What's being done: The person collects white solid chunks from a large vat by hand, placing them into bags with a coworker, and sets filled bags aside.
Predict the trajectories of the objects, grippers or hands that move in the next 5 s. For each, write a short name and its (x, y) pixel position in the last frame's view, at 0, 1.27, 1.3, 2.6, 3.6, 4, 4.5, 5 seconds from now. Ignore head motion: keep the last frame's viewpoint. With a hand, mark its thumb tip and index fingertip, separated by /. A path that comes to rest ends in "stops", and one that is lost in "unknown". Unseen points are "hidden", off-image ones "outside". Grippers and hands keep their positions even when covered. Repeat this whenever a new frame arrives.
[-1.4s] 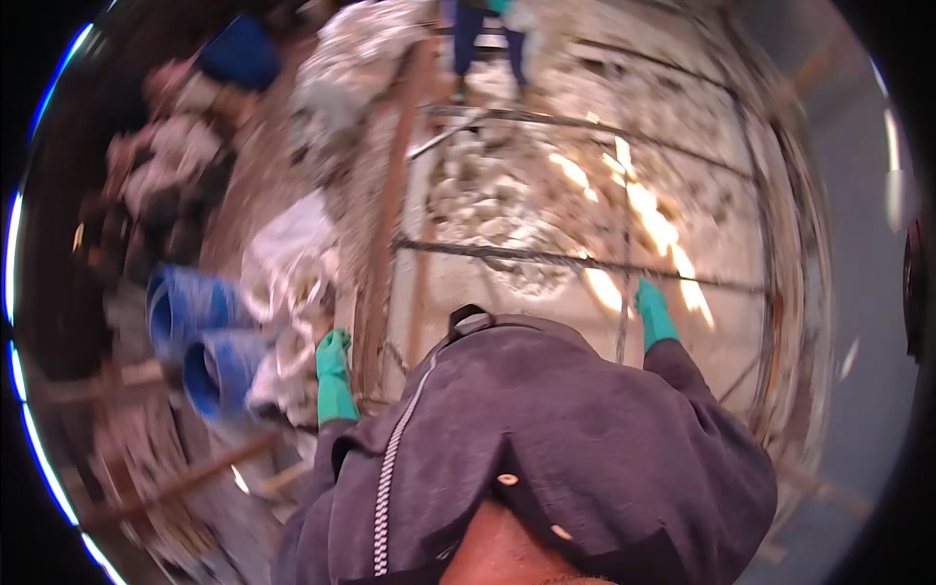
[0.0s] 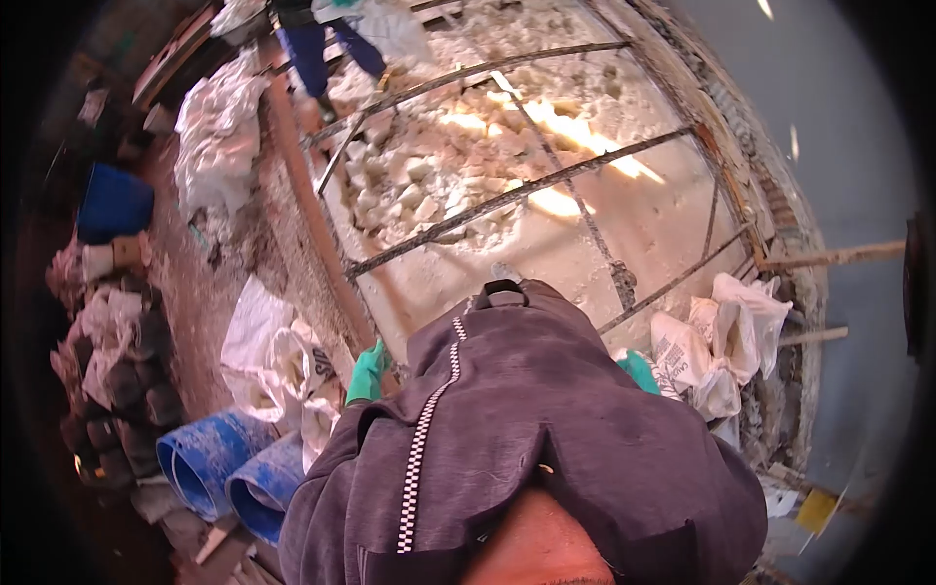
left hand: (379, 339)/(386, 349) (396, 364)/(396, 357) (394, 360)/(393, 352) (420, 322)/(423, 325) (406, 374)/(411, 377) (399, 370)/(408, 370) (419, 344)/(425, 352) (460, 322)/(459, 327)
right hand: (626, 338)/(620, 348) (649, 248)/(644, 259) (650, 244)/(645, 255) (634, 246)/(624, 267) (634, 223)/(633, 240) (638, 232)/(636, 244) (625, 178)/(623, 189) (613, 160)/(613, 172)

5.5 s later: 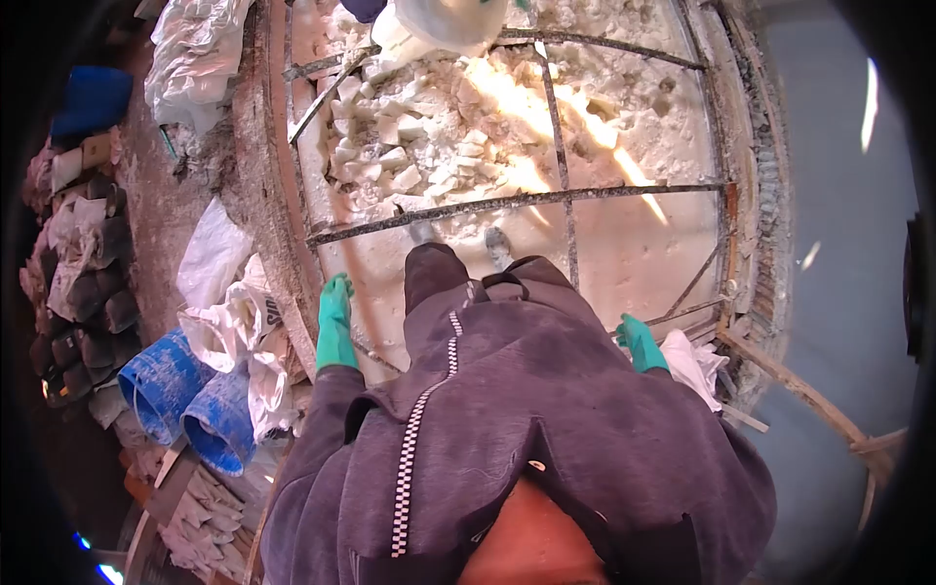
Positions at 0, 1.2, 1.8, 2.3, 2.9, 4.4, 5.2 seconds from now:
translucent plastic bag: (439, 26) (439, 26) (439, 26) (439, 26) (439, 26) (457, 96) (436, 107)
large white chunk: hidden hidden hidden (513, 124) (509, 138) (445, 91) hidden
left hand: (340, 278)/(346, 276) (494, 162)/(494, 161) (461, 168)/(462, 169) (498, 144)/(497, 145) (505, 147)/(512, 149) (427, 118)/(425, 123) (466, 152)/(464, 155)
right hand: (625, 310)/(621, 322) (527, 130)/(528, 130) (516, 109)/(519, 103) (508, 138)/(508, 132) (514, 120)/(513, 117) (490, 126)/(489, 125) (523, 110)/(526, 107)

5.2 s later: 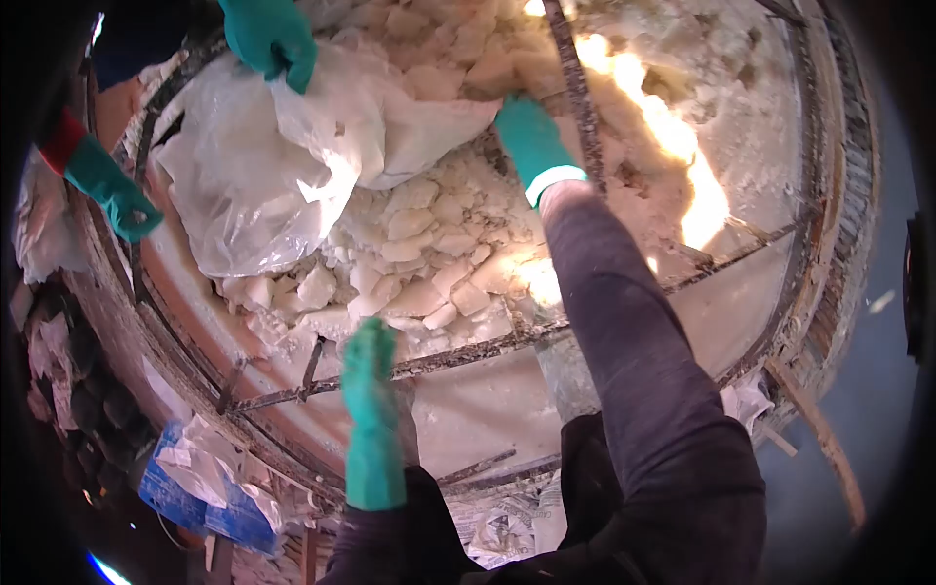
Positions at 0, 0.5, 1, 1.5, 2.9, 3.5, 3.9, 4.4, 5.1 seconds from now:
left hand: (364, 340)/(369, 323) (421, 362)/(424, 343) (427, 300)/(433, 282) (463, 178)/(482, 174) (440, 447)/(438, 419) (445, 408)/(441, 386) (436, 401)/(435, 379) (414, 395)/(420, 373) (440, 264)/(452, 247)
right hand: (508, 115)/(515, 105) (511, 137)/(511, 127) (503, 214)/(498, 194) (510, 136)/(510, 123) (534, 319)/(540, 312) (463, 258)/(461, 246) (510, 164)/(512, 150) (512, 175)/(510, 158) (491, 120)/(493, 109)

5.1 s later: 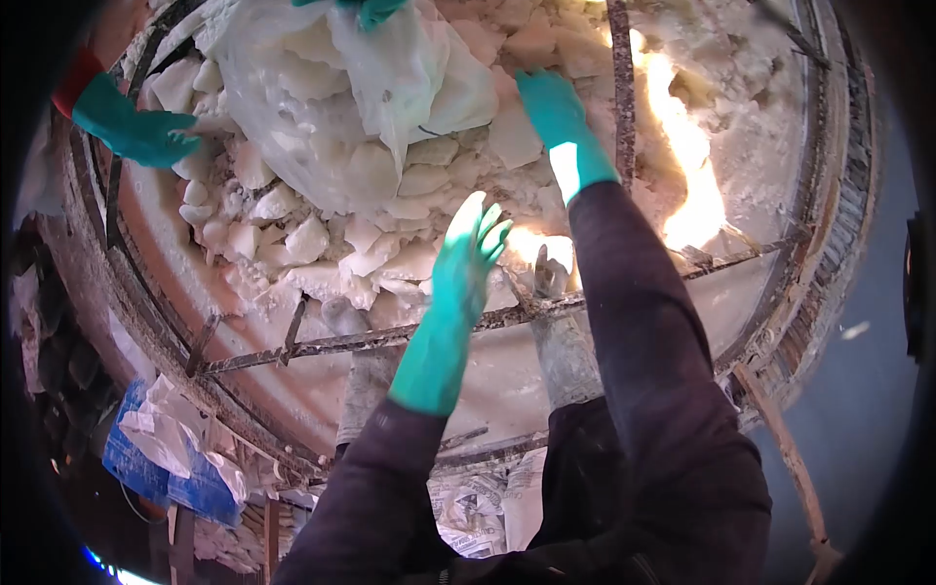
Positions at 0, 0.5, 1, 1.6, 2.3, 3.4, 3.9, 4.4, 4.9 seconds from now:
translucent plastic bag: (351, 102) (351, 102) (351, 102) (351, 102) (357, 100) (313, 49) (366, 31) (348, 53) (373, 70)
rounded white chunk: (515, 136) (517, 134) (515, 137) (397, 262) (307, 115) hidden hidden hidden hidden
left hand: (473, 223)/(481, 207) (493, 155)/(518, 148) (491, 157)/(517, 154) (384, 308)/(403, 285) (307, 183)/(287, 195) (147, 197)/(187, 188) (165, 186)/(193, 180) (183, 372)/(208, 356) (320, 517)/(329, 517)
right hand: (531, 88)/(534, 77) (502, 80)/(508, 73) (496, 79)/(502, 75) (400, 221)/(384, 209) (420, 200)/(453, 179) (500, 88)/(482, 100) (573, 147)/(533, 152) (524, 155)/(469, 162) (450, 160)/(447, 174)

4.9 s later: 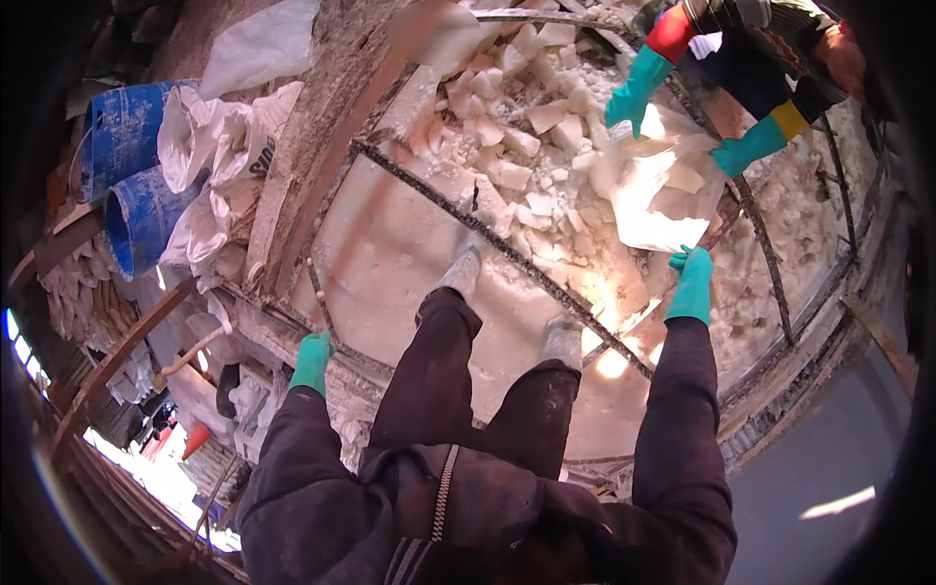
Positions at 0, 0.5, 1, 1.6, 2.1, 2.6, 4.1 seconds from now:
translucent plastic bag: (655, 183) (681, 187) stops
rectangular white chunk: (522, 143) (522, 143) (522, 143) (522, 143) (531, 137) (528, 130) (373, 472)
small white chunk: hidden hidden hidden (515, 174) (524, 188) (534, 205) (510, 497)
left hand: (330, 329)/(332, 335) (364, 297)/(354, 291) (385, 251)/(376, 230) (511, 145)/(530, 122) (517, 150)/(523, 136) (514, 147)/(515, 138) (354, 365)/(354, 322)
right hand: (692, 246)/(683, 245) (606, 336)/(602, 336) (576, 358)/(592, 347) (523, 179)/(537, 174) (525, 169)/(529, 180) (559, 205)/(551, 201) (520, 495)/(519, 490)

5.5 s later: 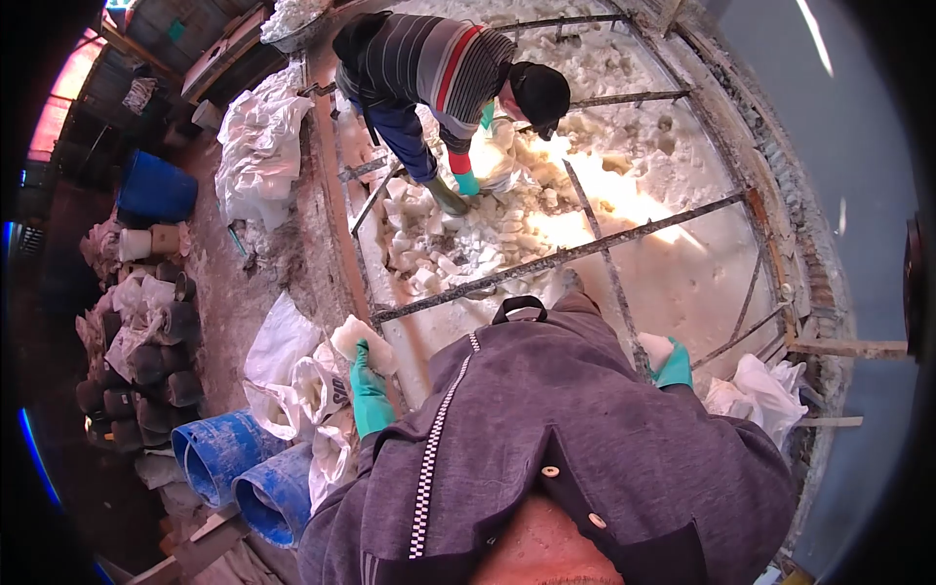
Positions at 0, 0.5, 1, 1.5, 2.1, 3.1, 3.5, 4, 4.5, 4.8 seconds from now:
rectangular white chunk: (363, 345) (405, 290) (414, 272) (403, 241) (400, 247) (440, 243) (432, 243) (470, 229) (534, 193) (538, 190)
small white chunk: (654, 350) (692, 283) (695, 268) (687, 314) (689, 308) (700, 239) (671, 211) (641, 202) (593, 174) (594, 172)
left hand: (372, 364)/(377, 360) (393, 282)/(396, 278) (406, 268)/(410, 263) (393, 243)/(401, 238) (389, 257)/(399, 250) (425, 249)/(429, 243) (423, 245)/(426, 241) (470, 225)/(469, 224) (534, 189)/(535, 190) (537, 184)/(539, 186)
right hand: (646, 348)/(639, 344) (688, 282)/(678, 277) (694, 268)/(684, 258) (688, 317)/(680, 302) (686, 310)/(678, 295) (697, 245)/(691, 234) (665, 216)/(660, 210) (632, 209)/(630, 205) (587, 182)/(585, 178) (594, 165)/(590, 168)

